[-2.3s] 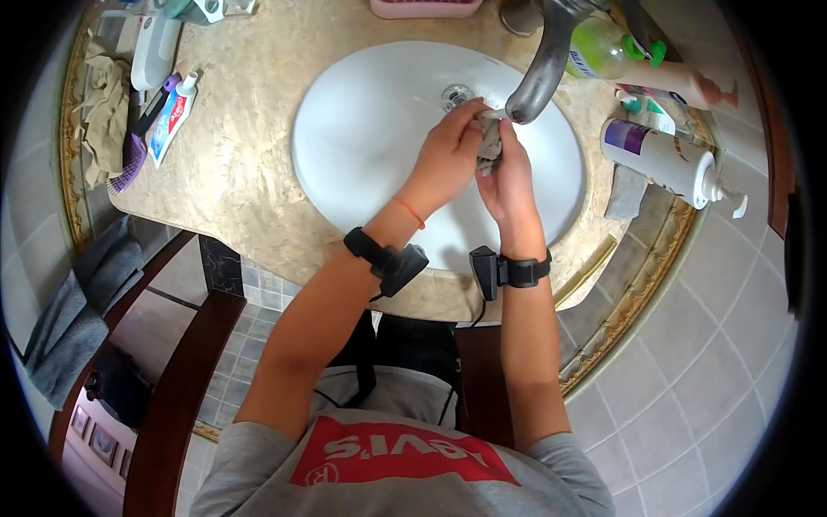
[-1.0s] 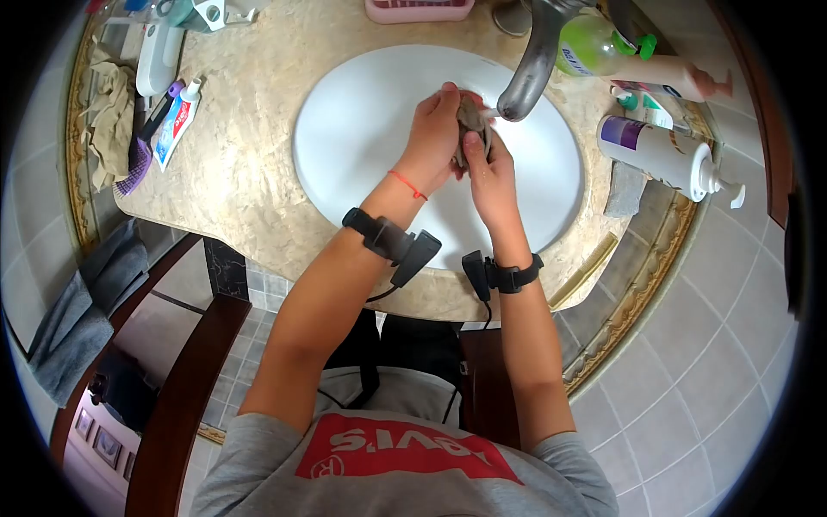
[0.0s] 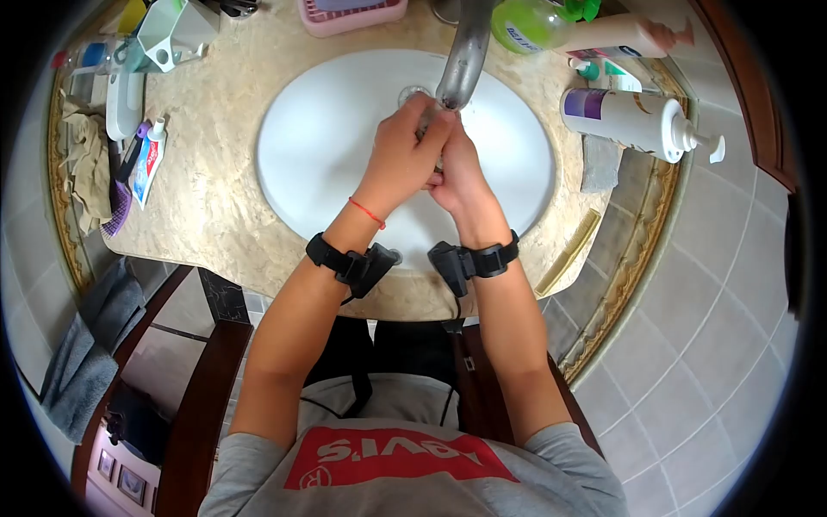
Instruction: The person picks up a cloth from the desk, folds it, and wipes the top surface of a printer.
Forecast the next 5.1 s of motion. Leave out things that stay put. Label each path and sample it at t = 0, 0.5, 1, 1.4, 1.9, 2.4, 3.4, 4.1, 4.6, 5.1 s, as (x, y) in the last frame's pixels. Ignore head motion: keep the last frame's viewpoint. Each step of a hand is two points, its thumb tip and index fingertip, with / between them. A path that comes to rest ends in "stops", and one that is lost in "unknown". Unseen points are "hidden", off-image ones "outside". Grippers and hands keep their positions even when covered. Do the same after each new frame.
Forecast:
small grey cloth: (434, 140) (433, 127) (457, 145) (518, 164) (483, 125) (460, 116) (409, 99) (417, 109) (426, 131) (421, 115)
left hand: (439, 117)/(440, 117) (442, 119)/(440, 96) (387, 115)/(395, 106) (303, 149)/(307, 135) (337, 119)/(340, 102) (444, 110)/(438, 110) (379, 76)/(390, 67) (383, 74)/(410, 80) (396, 75)/(418, 101) (442, 102)/(450, 106)
right hand: (451, 105)/(416, 122) (451, 97)/(420, 112) (474, 127)/(452, 158) (523, 164)/(516, 159) (480, 133)/(486, 118) (452, 99)/(432, 107) (426, 96)/(413, 95) (430, 102)/(409, 111) (426, 119)/(411, 146) (457, 106)/(414, 135)

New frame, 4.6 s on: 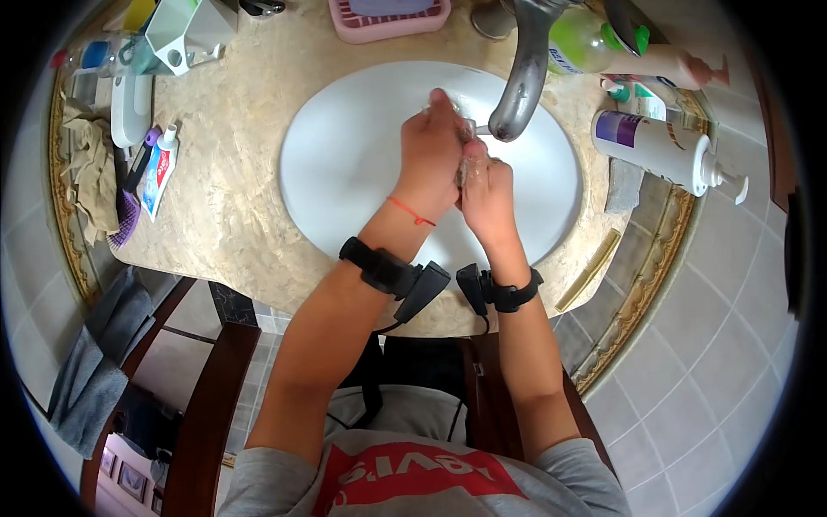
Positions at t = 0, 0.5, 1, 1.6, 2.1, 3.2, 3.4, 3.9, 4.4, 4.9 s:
small grey cloth: (465, 153) (460, 135) (453, 151) (441, 187) (466, 211) (522, 255) (526, 246) (502, 270) (492, 251) (480, 262)
metal faucet with lever handle: (535, 45) (535, 45) (535, 45) (547, 47) (526, 65) stops
left hand: (436, 91)/(458, 120) (486, 125)/(490, 128) (424, 101)/(452, 124) (437, 162)/(438, 148) (470, 175)/(468, 184) (503, 268)/(484, 247) (494, 268)/(483, 243) (513, 289)/(500, 264) (508, 276)/(488, 223) (456, 267)/(452, 248)
right hand: (467, 141)/(447, 166) (498, 129)/(451, 155) (455, 170)/(445, 182) (561, 127)/(650, 56) (475, 211)/(478, 185) (578, 235)/(561, 232) (562, 240)/(565, 220) (515, 273)/(515, 246) (490, 263)/(493, 238) (497, 257)/(475, 239)

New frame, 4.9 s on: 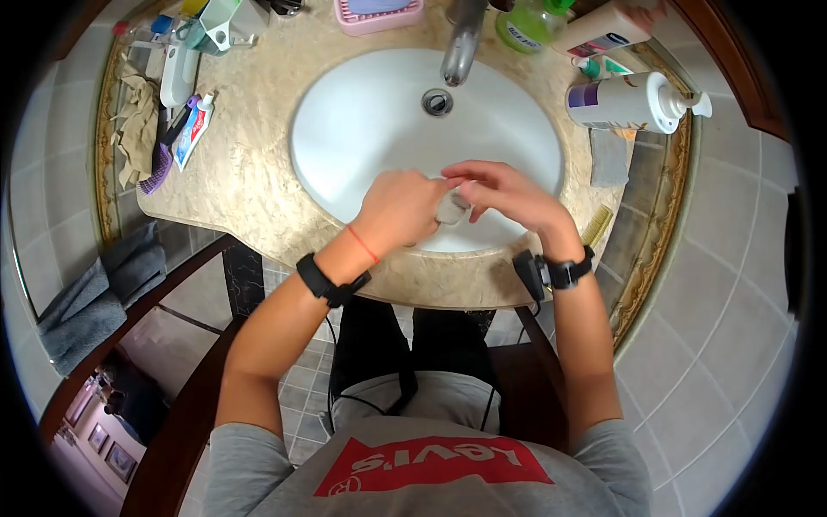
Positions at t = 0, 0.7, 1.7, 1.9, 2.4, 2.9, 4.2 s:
small grey cloth: (451, 207) (446, 172) (461, 177) (458, 190) (457, 171) (466, 189) (471, 210)
left hand: (432, 217)/(429, 199) (431, 171)/(430, 159) (480, 189)/(464, 170) (485, 205)/(485, 185) (485, 183)/(476, 178) (467, 198)/(464, 180) (458, 203)/(471, 187)
right hand: (459, 191)/(445, 183) (435, 194)/(444, 193) (453, 194)/(462, 158) (445, 205)/(462, 146) (491, 179)/(475, 154) (469, 177)/(459, 161) (466, 231)/(457, 217)

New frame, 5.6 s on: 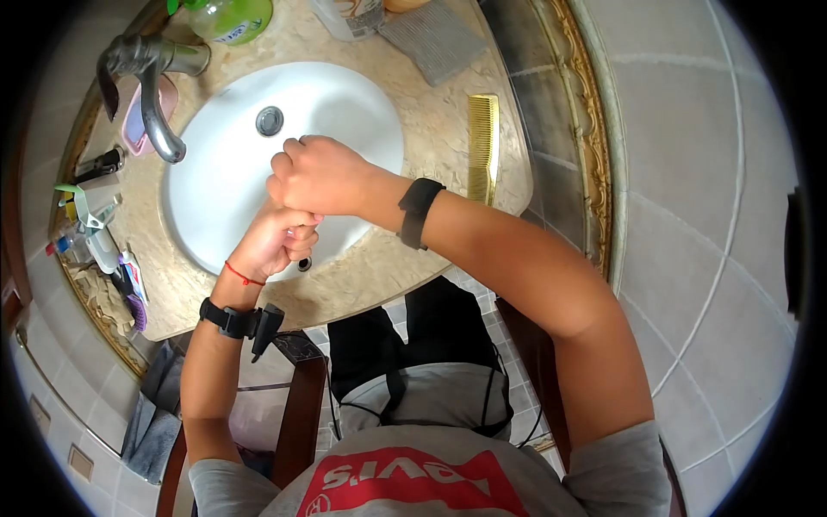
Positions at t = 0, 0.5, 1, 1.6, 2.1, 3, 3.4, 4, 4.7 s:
small grey cloth: hidden (280, 173) (299, 190) (267, 329) (228, 435) (259, 483) (235, 486) (201, 478) (151, 443)
left hand: (315, 216)/(302, 221) (284, 211)/(279, 195) (241, 279)/(245, 271) (223, 310)/(241, 268) (193, 429)/(198, 419) (264, 484)/(261, 479) (239, 485)/(233, 480) (207, 477)/(202, 473) (161, 445)/(161, 445)
right hand: (294, 191)/(300, 183) (303, 168)/(301, 166) (270, 203)/(280, 200) (269, 337)/(199, 296) (197, 452)/(185, 442) (247, 485)/(250, 482) (221, 487)/(227, 487) (188, 478)/(189, 474) (137, 441)/(139, 438)

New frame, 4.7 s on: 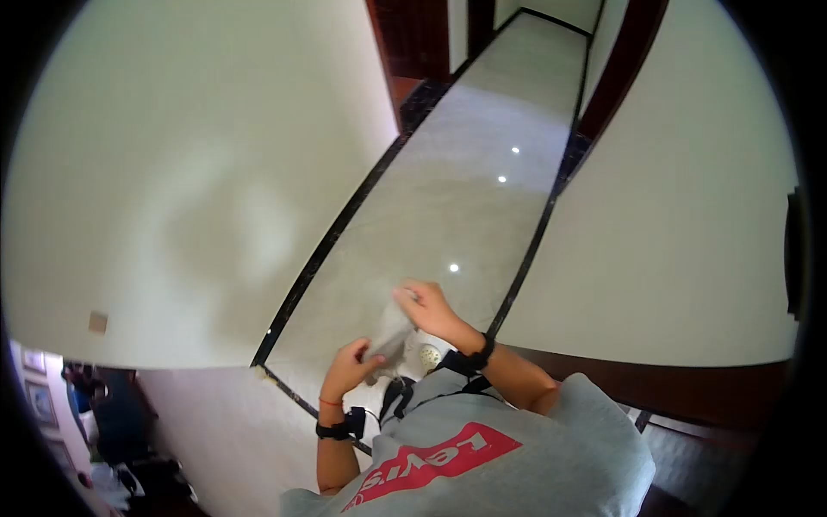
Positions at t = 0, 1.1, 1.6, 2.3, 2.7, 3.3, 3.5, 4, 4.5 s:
small grey cloth: (390, 336) (506, 112) (554, 74) (629, 81) (654, 100) (684, 123) (694, 136) (719, 148) (730, 151)
left hand: (383, 362)/(369, 357) (502, 105)/(496, 108) (553, 68)/(549, 67) (628, 78)/(628, 83) (657, 96)/(654, 101) (684, 116)/(684, 116) (694, 128)/(693, 128) (717, 140)/(716, 139) (728, 142)/(728, 142)
right hand: (397, 293)/(399, 298) (511, 114)/(516, 119) (555, 82)/(558, 83) (631, 78)/(629, 80) (657, 99)/(656, 100) (683, 126)/(685, 130) (694, 140)/(694, 143) (721, 157)/(721, 158) (734, 160)/(733, 161)

